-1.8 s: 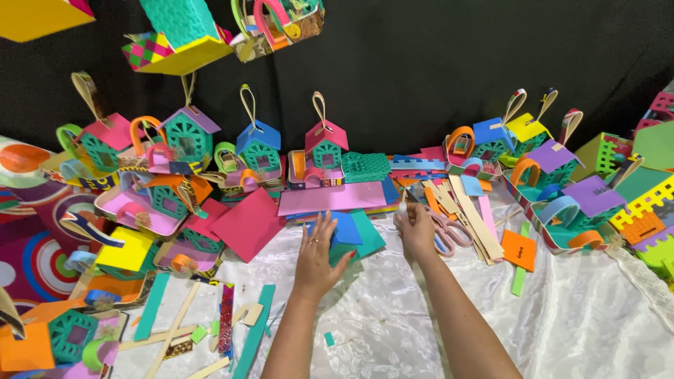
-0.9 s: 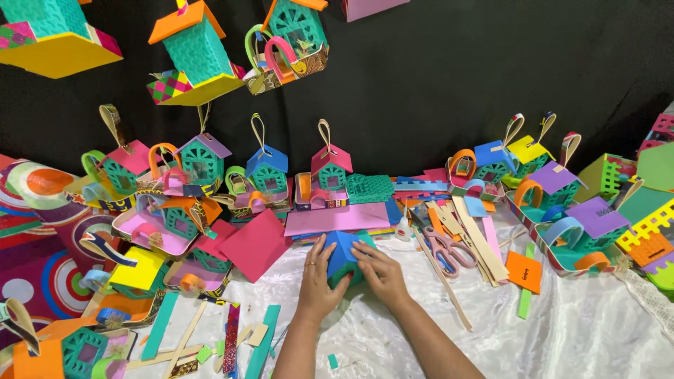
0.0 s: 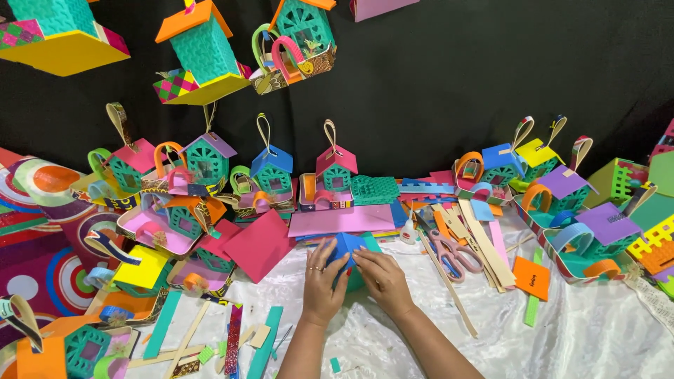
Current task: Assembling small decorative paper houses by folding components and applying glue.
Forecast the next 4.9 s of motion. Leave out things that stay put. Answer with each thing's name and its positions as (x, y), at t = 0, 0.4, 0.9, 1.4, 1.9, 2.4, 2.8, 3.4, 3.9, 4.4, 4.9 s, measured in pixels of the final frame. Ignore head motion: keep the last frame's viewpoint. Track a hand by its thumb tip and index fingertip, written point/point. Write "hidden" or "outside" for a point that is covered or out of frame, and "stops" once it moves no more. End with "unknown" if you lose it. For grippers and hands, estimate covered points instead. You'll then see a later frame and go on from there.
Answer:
teal house with blue roof on a flat teal base: (349, 259) (348, 259) (345, 259) (345, 258) (345, 259) (345, 259) (345, 264) (374, 282) (362, 278) (359, 270) (356, 271)
left hand: (345, 270)/(350, 256) (345, 271)/(350, 262) (346, 271)/(348, 259) (344, 270)/(349, 264) (343, 270)/(344, 260) (345, 274)/(343, 256) (327, 263)/(321, 240) (364, 295)/(347, 262) (359, 282)/(349, 266) (351, 276)/(344, 268) (353, 270)/(363, 252)
right hand: (360, 269)/(352, 256) (360, 270)/(353, 260) (359, 271)/(354, 260) (359, 272)/(353, 261) (359, 271)/(353, 261) (360, 271)/(363, 252) (365, 267)/(356, 255) (398, 258)/(389, 257) (383, 257)/(379, 246) (377, 260)/(372, 246) (374, 258)/(366, 245)

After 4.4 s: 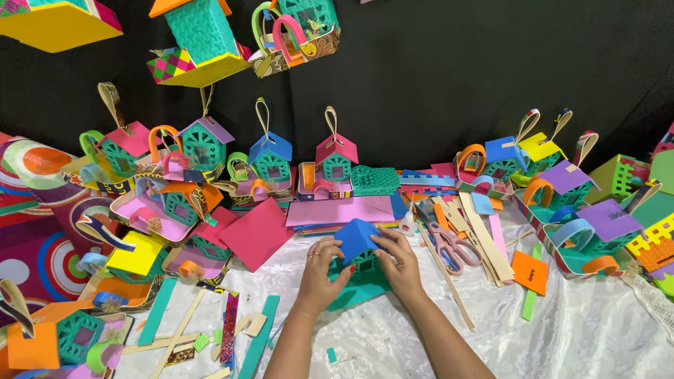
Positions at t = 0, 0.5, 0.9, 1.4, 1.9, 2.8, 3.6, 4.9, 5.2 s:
teal house with blue roof on a flat teal base: (358, 260) (355, 261) (354, 257) (351, 258) (352, 257) (361, 252) (359, 237) stops
left hand: (350, 266)/(343, 258) (351, 259)/(362, 242) (337, 262)/(340, 236) (334, 255)/(321, 233) (334, 251)/(334, 231) (359, 305)/(341, 249) (351, 274)/(335, 254) stops
right hand: (376, 250)/(372, 236) (373, 248)/(365, 235) (379, 250)/(373, 237) (374, 254)/(371, 241) (370, 257)/(370, 243) (371, 256)/(387, 236) (371, 267)/(378, 258) (492, 260)/(494, 241) (495, 253)/(487, 246)

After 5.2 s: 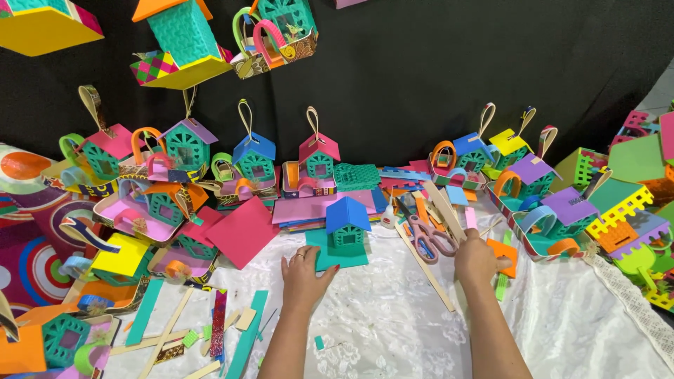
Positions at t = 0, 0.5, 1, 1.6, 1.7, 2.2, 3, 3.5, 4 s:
teal house with blue roof on a flat teal base: (344, 232) (344, 231) (345, 255) (345, 259) (340, 257) (338, 253) (336, 249) (359, 273) (355, 263)
wide cream strip with colourful printed back: (452, 219) (412, 191) (373, 218) (377, 247) (376, 252) (374, 276) (373, 276) (397, 284) (402, 288)
left hand: (334, 266)/(319, 248) (321, 261)/(308, 237) (308, 284)/(309, 258) (343, 288)/(316, 249) (348, 281)/(311, 251) (354, 286)/(310, 243) (346, 288)/(312, 240) (351, 320)/(341, 250) (345, 297)/(323, 243)
right hand: (470, 241)/(464, 236) (418, 216)/(418, 210) (390, 245)/(389, 232) (389, 255)/(386, 249) (381, 259)/(378, 250) (372, 275)/(360, 255) (373, 272)/(360, 247) (375, 264)/(371, 258) (382, 254)/(376, 250)

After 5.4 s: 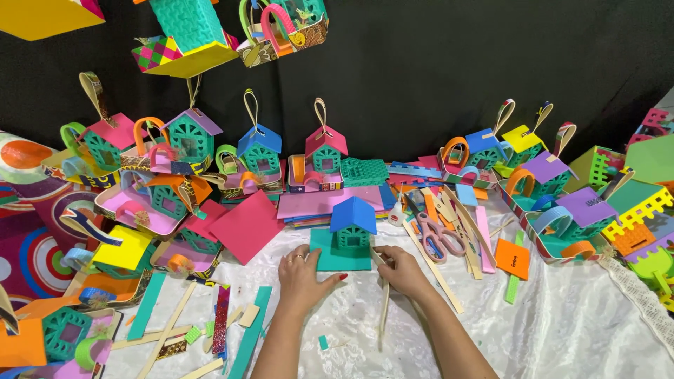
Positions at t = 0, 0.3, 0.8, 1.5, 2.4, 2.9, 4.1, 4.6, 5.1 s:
teal house with blue roof on a flat teal base: (349, 234) (346, 236) (352, 233) (349, 234) (353, 241) (353, 234) (356, 246) stops
wide cream strip with colourful printed back: (385, 284) (390, 270) (350, 265) (311, 278) (297, 289) (311, 284) (303, 276) (297, 280) (295, 262)
left hand: (342, 276)/(319, 251) (343, 271)/(327, 250) (344, 259)/(338, 244) (296, 255)/(296, 247) (296, 265)/(298, 245) (308, 265)/(308, 246) (309, 257)/(317, 242) (312, 261)/(315, 249) (284, 233)/(301, 234)
right hand: (381, 267)/(373, 249) (391, 260)/(386, 240) (347, 274)/(340, 247) (360, 274)/(369, 254) (378, 279)/(376, 271) (383, 268)/(374, 255) (371, 285)/(364, 281) (363, 278)/(371, 272) (371, 264)/(376, 264)

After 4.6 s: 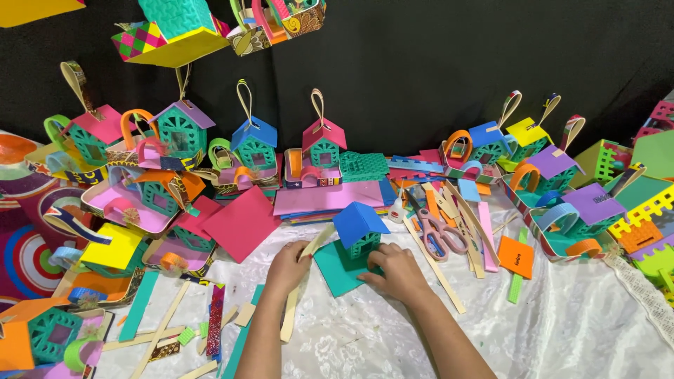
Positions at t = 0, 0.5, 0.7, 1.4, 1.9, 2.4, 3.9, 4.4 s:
wide cream strip with colourful printed back: (295, 277) (293, 259) (297, 260) (309, 236) (337, 292) (309, 228) (261, 180) (267, 175)
pink-handled scissors: (436, 227) (436, 227) (436, 227) (436, 227) (436, 227) (431, 223) (346, 259) (350, 263)
left hand: (310, 258)/(313, 245) (281, 230)/(299, 230) (296, 239)/(300, 227) (308, 228)/(302, 220) (356, 295)/(365, 281) (313, 234)/(315, 220) (302, 220)/(300, 206) (303, 221)/(295, 205)
right hand: (362, 276)/(371, 269) (371, 261)/(376, 261) (371, 259)/(375, 259) (333, 289)/(331, 273) (381, 242)/(367, 235) (429, 242)/(445, 234) (343, 285)/(349, 279) (350, 286)/(349, 283)

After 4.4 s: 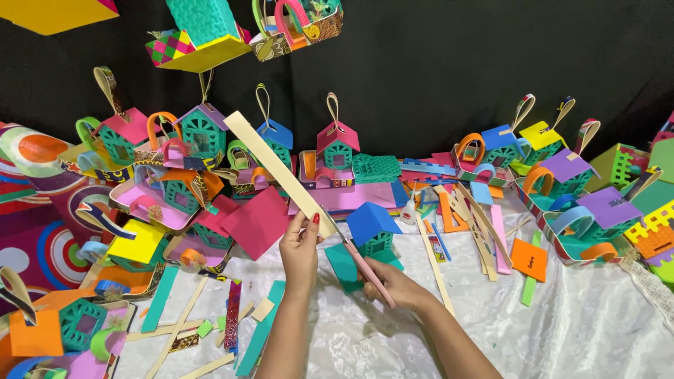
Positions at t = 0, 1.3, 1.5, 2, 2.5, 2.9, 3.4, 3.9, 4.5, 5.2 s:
wide cream strip with colourful printed back: (281, 175) (285, 176) (292, 178) (300, 179) (302, 180) (314, 181) (314, 181) (323, 184) (328, 187) (322, 204)
left hand: (316, 220)/(308, 205) (319, 219)/(308, 206) (321, 222)/(315, 204) (327, 223)/(321, 206) (328, 224)/(324, 208) (339, 227)/(331, 212) (335, 228)/(327, 212) (341, 230)/(334, 214) (344, 230)/(339, 216) (335, 228)/(338, 243)

